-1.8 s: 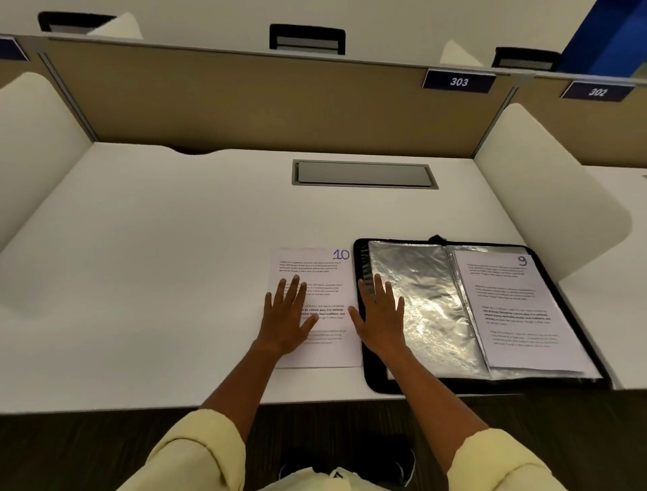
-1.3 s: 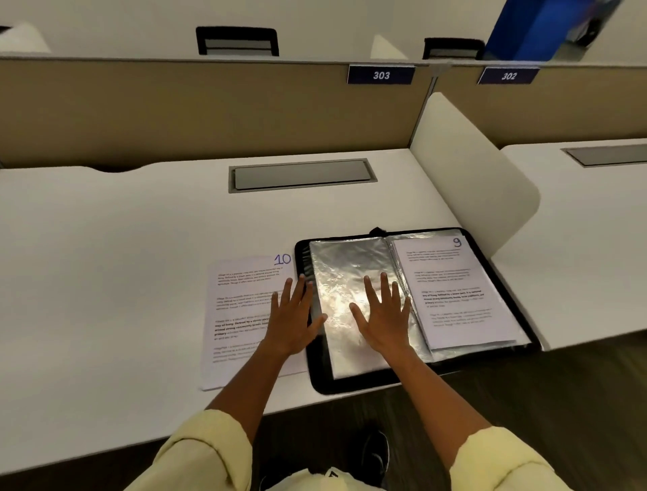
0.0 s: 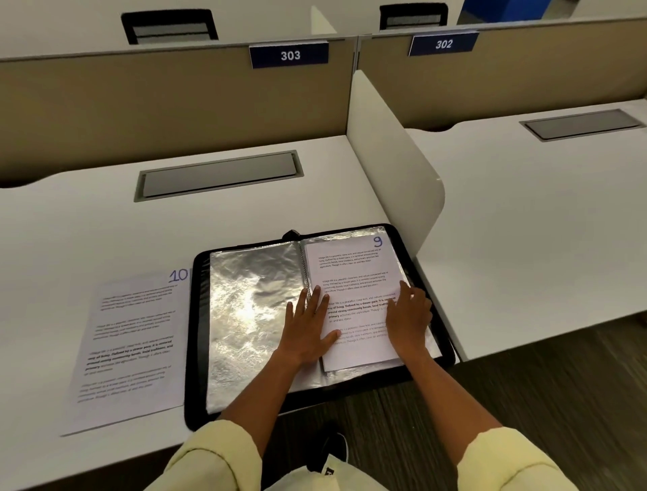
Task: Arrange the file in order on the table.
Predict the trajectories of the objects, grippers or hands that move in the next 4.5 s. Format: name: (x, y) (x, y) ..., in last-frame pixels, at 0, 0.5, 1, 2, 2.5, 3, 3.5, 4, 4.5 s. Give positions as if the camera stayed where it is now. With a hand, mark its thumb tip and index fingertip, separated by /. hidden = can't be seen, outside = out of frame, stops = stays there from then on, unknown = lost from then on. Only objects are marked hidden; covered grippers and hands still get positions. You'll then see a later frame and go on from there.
printed sheet numbered 9: (357, 299) (358, 297) (360, 286) (302, 290) (243, 297) (138, 317) (64, 343) (32, 359) (17, 367)
left hand: (339, 330)/(324, 292) (343, 325)/(324, 288) (335, 305)/(311, 275) (262, 298)/(261, 301) (192, 307)/(195, 308) (77, 327)/(86, 328) outside/(4, 357) outside outside
right hand: (393, 301)/(403, 285) (411, 291)/(405, 293) (411, 280)/(407, 281) (347, 284)/(347, 282) (293, 291)/(294, 290) (197, 311)/(196, 315) (117, 330)/(123, 331) (85, 345)/(93, 343) (66, 359)/(73, 353)

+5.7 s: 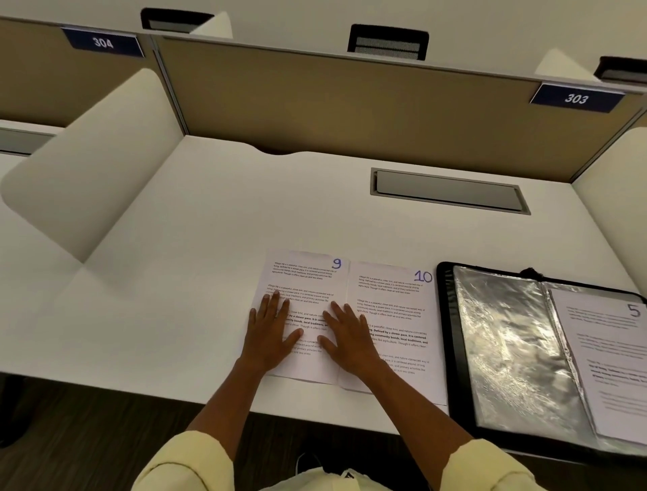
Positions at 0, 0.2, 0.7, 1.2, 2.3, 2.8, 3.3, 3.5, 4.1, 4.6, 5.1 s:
printed sheet numbered 5: (615, 364) (615, 364) (615, 364) (615, 364) (615, 364) (615, 364) (614, 360) (611, 341) (569, 305) (529, 254) (500, 223)
left hand: (301, 329)/(284, 296) (308, 324)/(289, 291) (367, 318)/(352, 281) (426, 334)/(414, 295) (605, 385)/(584, 340) (633, 404)/(595, 354) (609, 376)/(581, 335) (603, 361)/(569, 323) (535, 327)/(534, 322) (498, 269)/(495, 265) (467, 232)/(461, 224)
right hand: (321, 334)/(326, 308) (326, 327)/(335, 298) (382, 312)/(401, 288) (443, 332)/(472, 307) (636, 377)/outside outside outside outside (632, 322)/(623, 327) (577, 286)/(575, 284) (539, 248)/(543, 248)

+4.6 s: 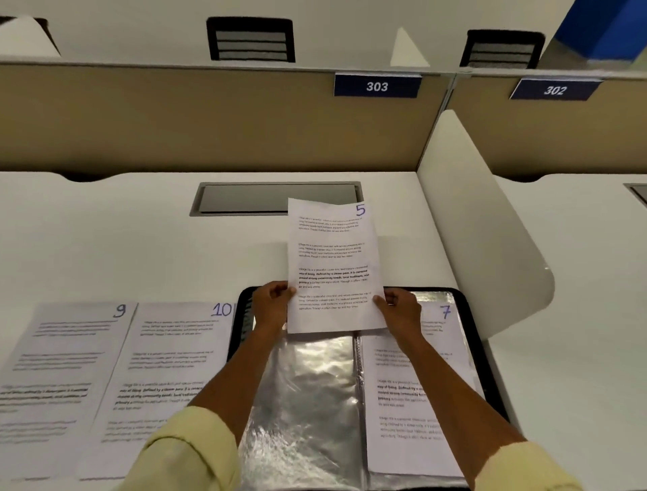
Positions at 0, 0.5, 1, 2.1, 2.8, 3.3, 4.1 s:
printed sheet numbered 5: (335, 266) (317, 233) (312, 231) stops
left hand: (295, 291)/(293, 287) (278, 249)/(275, 240) (275, 247)/(270, 237) (333, 306)/(316, 285) (383, 399)/(365, 349) (380, 410)/(366, 365) (381, 398)/(365, 359)
right hand: (376, 297)/(378, 294) (354, 255)/(360, 254) (343, 253)/(353, 248) (359, 304)/(380, 277) (432, 368)/(456, 350) (455, 389)/(466, 370) (479, 380)/(475, 377)

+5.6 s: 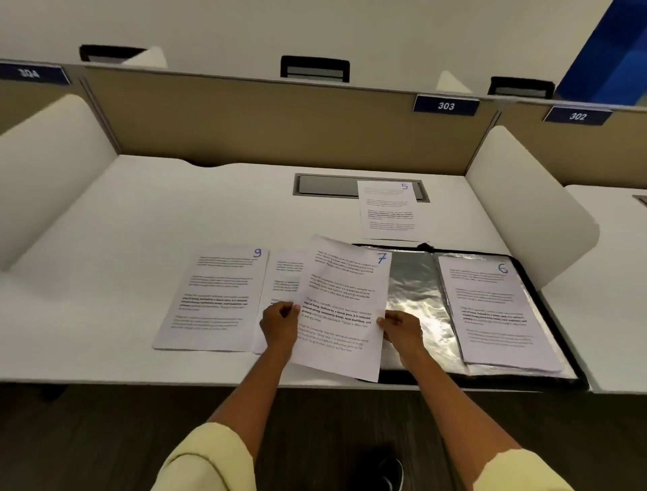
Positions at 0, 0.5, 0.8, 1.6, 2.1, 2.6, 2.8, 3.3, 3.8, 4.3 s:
printed sheet numbered 7: (341, 307) (255, 306) (219, 294) (174, 268) (110, 279) (62, 289) (55, 292) (41, 292) (39, 293) (33, 292)
left hand: (296, 306)/(294, 306) (197, 317)/(201, 317) (161, 305)/(167, 307) (117, 274)/(123, 277) (53, 278)/(59, 284) (2, 294)/(3, 302) outside outside outside (32, 289)/(32, 274)
right hand: (377, 323)/(378, 317) (293, 315)/(293, 309) (257, 300)/(257, 297) (208, 270)/(209, 270) (146, 276)/(149, 275) (102, 287)/(102, 286) (95, 288)/(98, 290) (84, 290)/(87, 294) (82, 291)/(86, 295) (92, 286)/(123, 264)

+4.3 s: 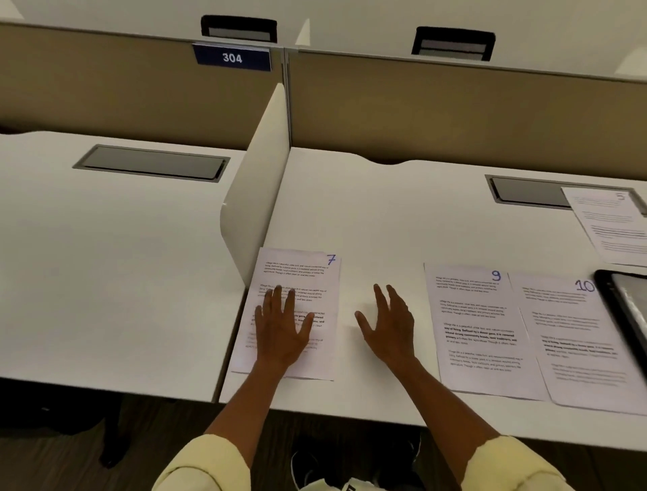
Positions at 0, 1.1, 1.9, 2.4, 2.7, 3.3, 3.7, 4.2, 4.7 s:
left hand: (310, 315)/(290, 292) (544, 386)/(514, 334) outside outside outside outside outside outside outside
right hand: (360, 311)/(379, 287) (577, 386)/(607, 359) outside outside outside outside outside outside outside

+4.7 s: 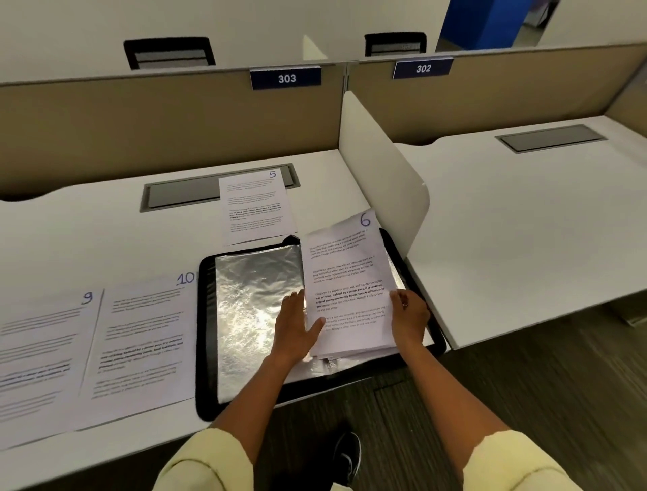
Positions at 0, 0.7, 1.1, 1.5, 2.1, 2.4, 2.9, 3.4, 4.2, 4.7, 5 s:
printed sheet numbered 6: (349, 286) (326, 274) (317, 240) (326, 200) (324, 187) stops
printed sheet numbered 2: hidden (357, 322) (357, 322) (357, 322) (357, 322) (357, 322) (357, 322) (357, 322) (354, 300) (358, 290) (352, 276)
left hand: (323, 317)/(300, 288) (291, 315)/(290, 311) (289, 274)/(289, 276) (301, 228)/(300, 229) (302, 220)/(302, 226) (300, 217)/(304, 227) (297, 229)/(299, 234) (309, 273)/(305, 276) (325, 317)/(313, 325) (318, 316)/(309, 320) (314, 307)/(303, 308)
right hand: (395, 293)/(391, 295) (373, 288)/(370, 290) (356, 265)/(356, 268) (364, 233)/(362, 237) (358, 209)/(358, 210) (360, 213)/(366, 210) (365, 222)/(367, 215) (382, 260)/(385, 252) (392, 302)/(396, 290) (403, 287)/(400, 291) (394, 285)/(395, 287)

